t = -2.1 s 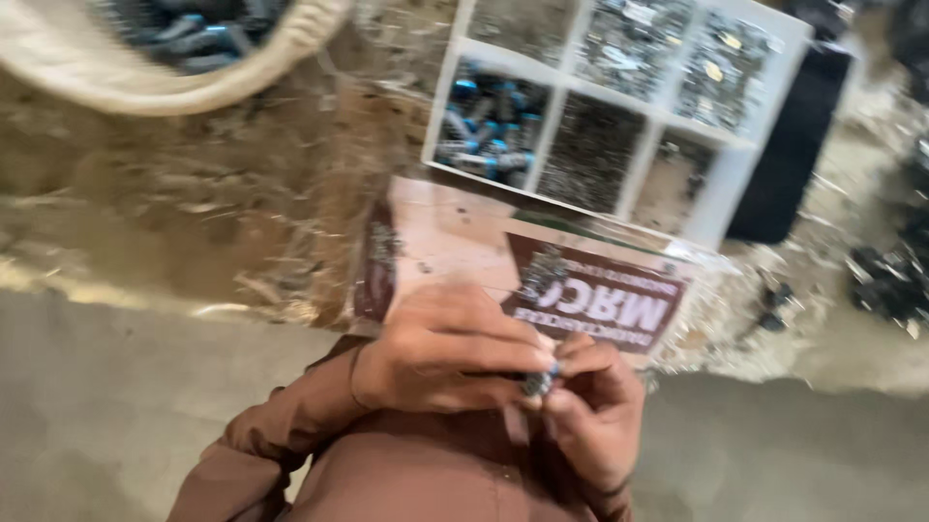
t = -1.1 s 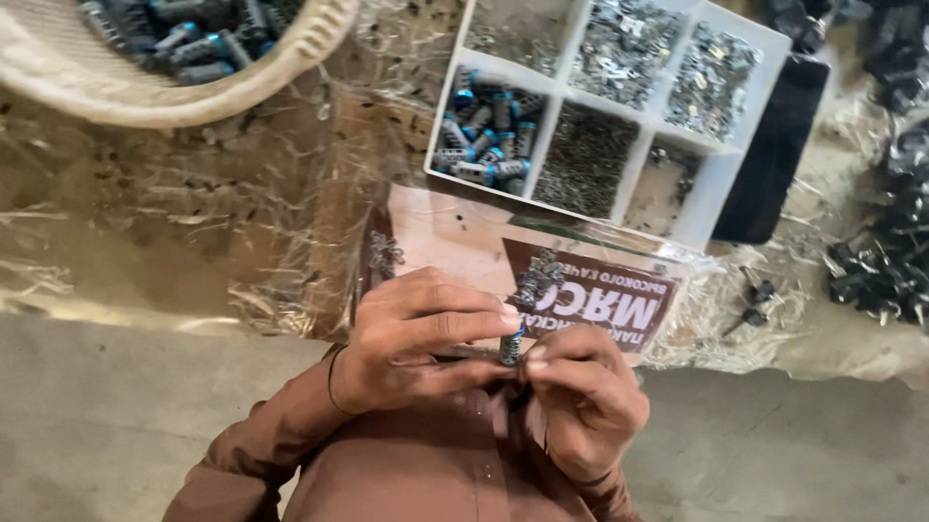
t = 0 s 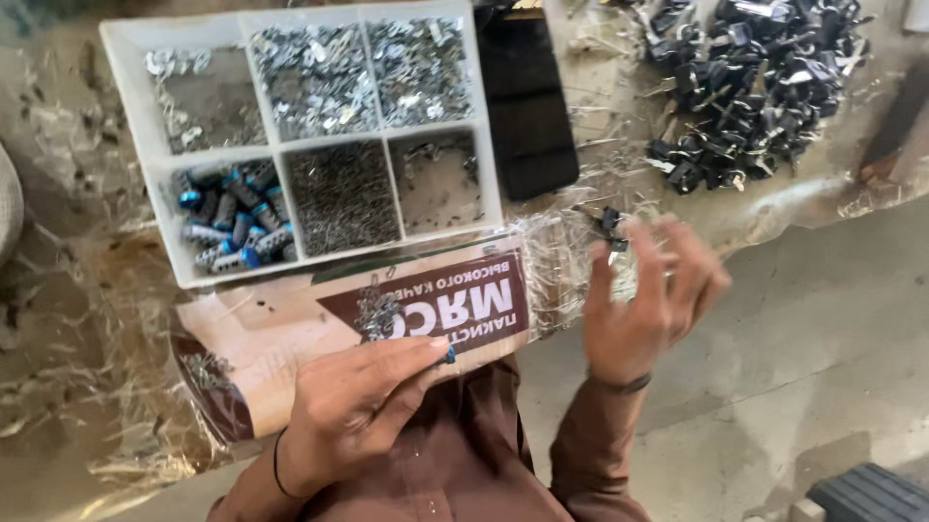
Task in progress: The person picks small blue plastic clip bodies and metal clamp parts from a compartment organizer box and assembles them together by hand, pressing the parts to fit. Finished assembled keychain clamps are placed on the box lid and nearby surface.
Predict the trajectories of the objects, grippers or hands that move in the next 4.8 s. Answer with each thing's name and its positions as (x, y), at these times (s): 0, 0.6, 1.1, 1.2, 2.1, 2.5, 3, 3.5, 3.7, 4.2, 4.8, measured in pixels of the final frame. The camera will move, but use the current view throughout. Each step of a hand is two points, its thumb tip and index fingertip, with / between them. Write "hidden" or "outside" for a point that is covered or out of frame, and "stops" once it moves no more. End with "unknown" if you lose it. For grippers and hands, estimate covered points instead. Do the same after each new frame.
grey lock cylinder with blue end: (446, 354) (472, 330) (462, 329) (470, 331) (499, 409) hidden hidden hidden hidden hidden hidden
black-headed keys on a ring: (610, 229) (541, 318) (520, 311) (498, 320) (511, 360) hidden hidden hidden hidden hidden hidden
black-headed keys on a ring: hidden hidden hidden hidden hidden hidden hidden hidden (721, 157) (625, 221) (609, 207)
left hand: (425, 376)/(438, 343) (461, 341)/(470, 316) (456, 340)/(453, 313) (462, 342)/(455, 316) (320, 324)/(275, 288) (319, 313)/(273, 271) (316, 296)/(272, 255) (339, 281)/(302, 240) (334, 284)/(300, 246) (198, 171)/(209, 137) (236, 257)/(231, 233)
right hand: (591, 249)/(626, 229) (563, 302)/(583, 297) (540, 298)/(566, 299) (514, 307)/(544, 310) (530, 368)/(530, 349) (621, 169)/(610, 118) outside (758, 79)/(770, 70) (769, 157)/(769, 145) (617, 212)/(611, 201) (615, 269)/(617, 261)

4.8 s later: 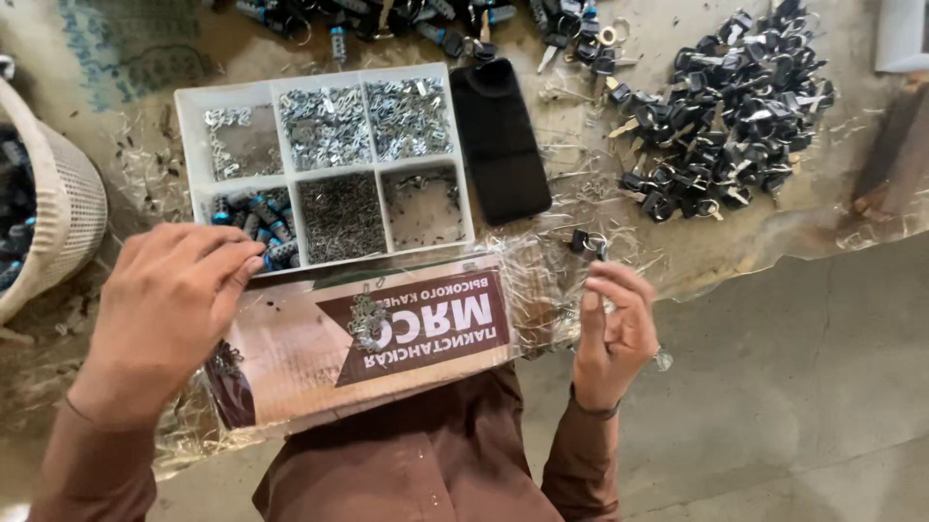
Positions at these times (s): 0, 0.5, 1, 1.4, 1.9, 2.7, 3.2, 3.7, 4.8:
grey lock cylinder with blue end: (267, 258) (274, 250) (397, 305) (343, 275) (317, 214) (319, 214) (325, 225) (288, 209) (293, 216)
left hand: (252, 271)/(251, 252) (260, 272)/(259, 250) (365, 336)/(363, 290) (355, 288)/(335, 245) (327, 238)/(295, 189) (319, 230)/(278, 192) (314, 239)/(282, 198) (306, 229)/(263, 189) (293, 235)/(245, 194)
right hand: (588, 290)/(590, 282) (444, 313)/(453, 301) (422, 299)/(419, 280) (398, 256)/(397, 232) (341, 178)/(341, 170) (338, 197)/(343, 202) (346, 216)/(352, 212) (326, 176)/(315, 166) (324, 202)/(326, 207)

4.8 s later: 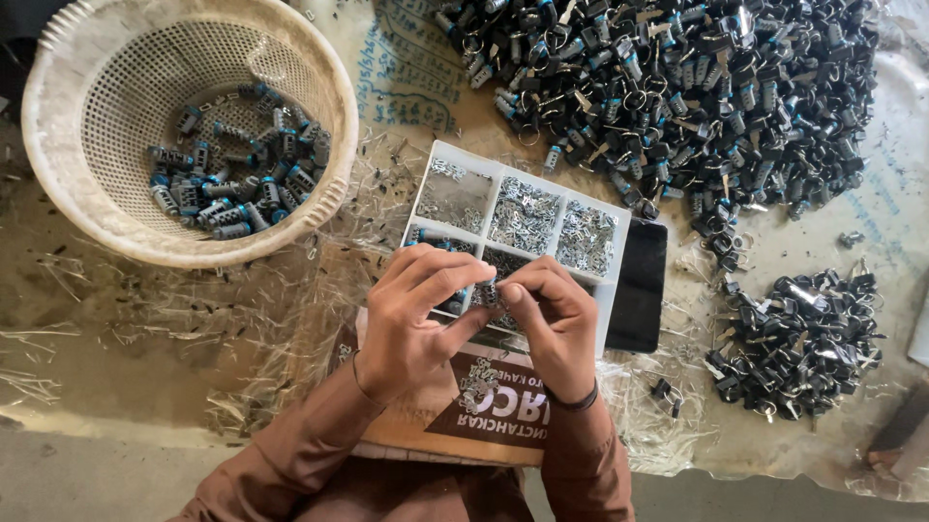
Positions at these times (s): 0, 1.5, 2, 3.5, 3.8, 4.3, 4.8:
right hand: (508, 289)/(504, 292) (507, 292)/(509, 298) (503, 304)/(508, 295) (522, 279)/(528, 265) (514, 291)/(519, 281) (498, 301)/(504, 289) (504, 299)/(508, 289)

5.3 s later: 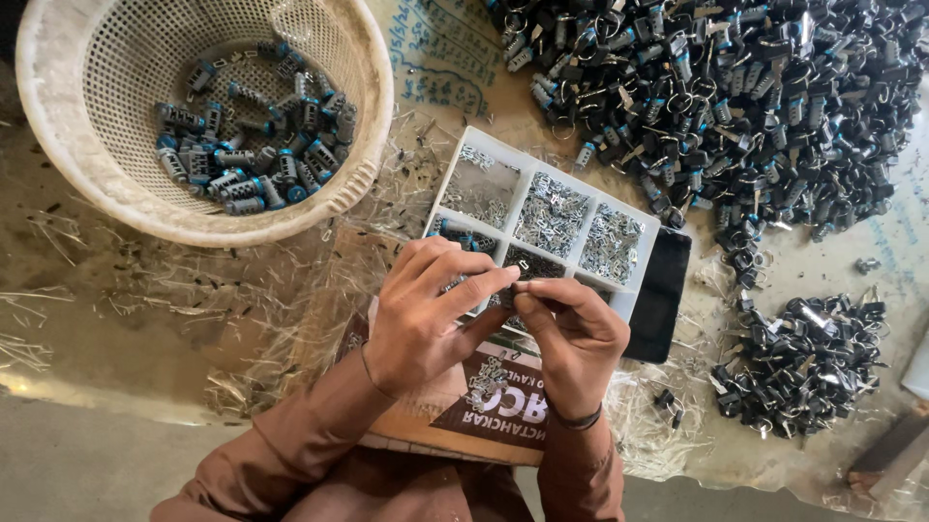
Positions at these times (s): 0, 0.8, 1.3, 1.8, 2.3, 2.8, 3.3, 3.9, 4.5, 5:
right hand: (524, 301)/(533, 286) (529, 307)/(547, 292) (521, 304)/(538, 290) (524, 278)/(535, 261) (528, 275)/(537, 265) (516, 298)/(523, 288) (508, 303)/(519, 291) (509, 304)/(515, 290) (512, 309)/(514, 297) (514, 312)/(519, 297)

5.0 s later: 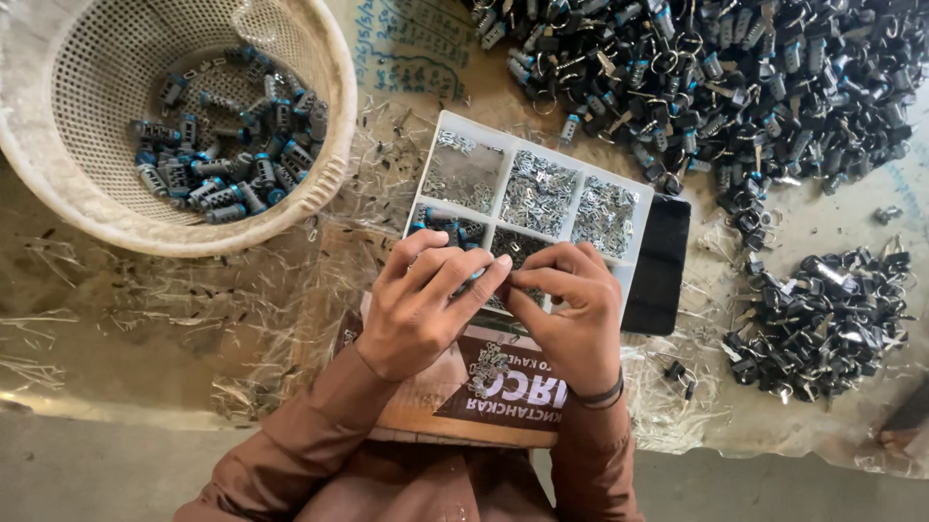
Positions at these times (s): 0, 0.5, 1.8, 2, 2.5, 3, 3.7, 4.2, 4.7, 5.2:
grey lock cylinder with blue end: (501, 287) (483, 298) (497, 299) (490, 299) (478, 304) (490, 297) (491, 295) (497, 297) (494, 292) (494, 287)
left hand: (473, 292)/(502, 254) (472, 288)/(492, 276) (498, 323)/(494, 278) (500, 318)/(496, 280) (484, 319)/(482, 283) (486, 310)/(487, 276) (492, 299)/(498, 273) (492, 308)/(499, 277) (498, 302)/(494, 271) (497, 299)/(490, 266)
right hand: (508, 292)/(511, 276) (490, 304)/(500, 290) (516, 306)/(512, 286) (505, 306)/(503, 288) (495, 314)/(487, 298) (510, 303)/(506, 293) (508, 295)/(511, 288) (518, 300)/(521, 298) (534, 272)/(540, 278) (520, 256)/(524, 244)

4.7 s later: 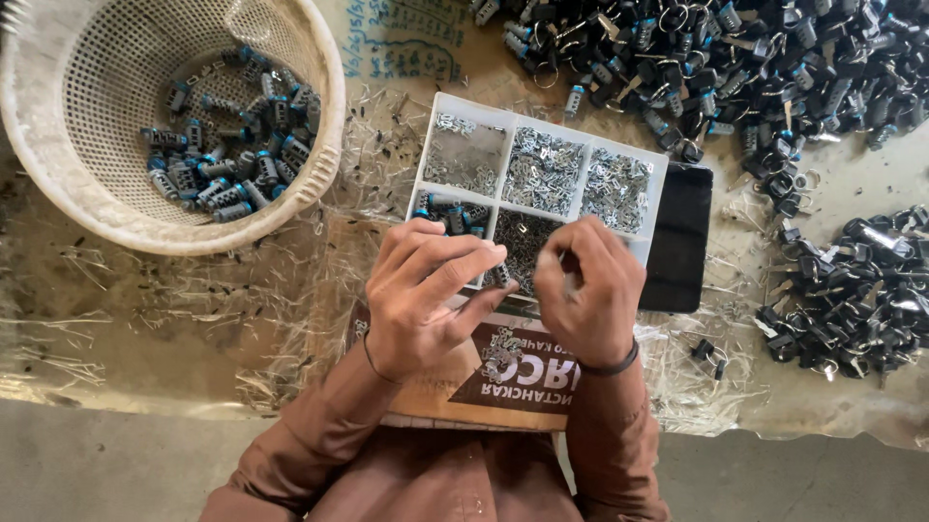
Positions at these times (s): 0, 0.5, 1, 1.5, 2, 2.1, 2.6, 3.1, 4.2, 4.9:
grey lock cylinder with blue end: (501, 273) (501, 267) (500, 264) (504, 262) (510, 273) (507, 277) (504, 316) (507, 315) (513, 306) (511, 283)
left hand: (506, 283)/(499, 251) (505, 280)/(494, 246) (501, 275)/(496, 240) (497, 278)/(498, 239) (492, 281)/(506, 248) (489, 281)/(506, 251) (505, 330)/(509, 296) (514, 329)/(515, 296) (518, 323)/(518, 286) (514, 301)/(510, 264)
right hand: (544, 250)/(551, 256) (529, 236)/(532, 223) (524, 258)/(525, 238) (523, 274)/(525, 260) (517, 282)/(520, 268) (512, 290)/(517, 273) (513, 340)/(513, 309) (523, 332)/(523, 302) (527, 249)/(532, 241) (525, 240)/(525, 229)

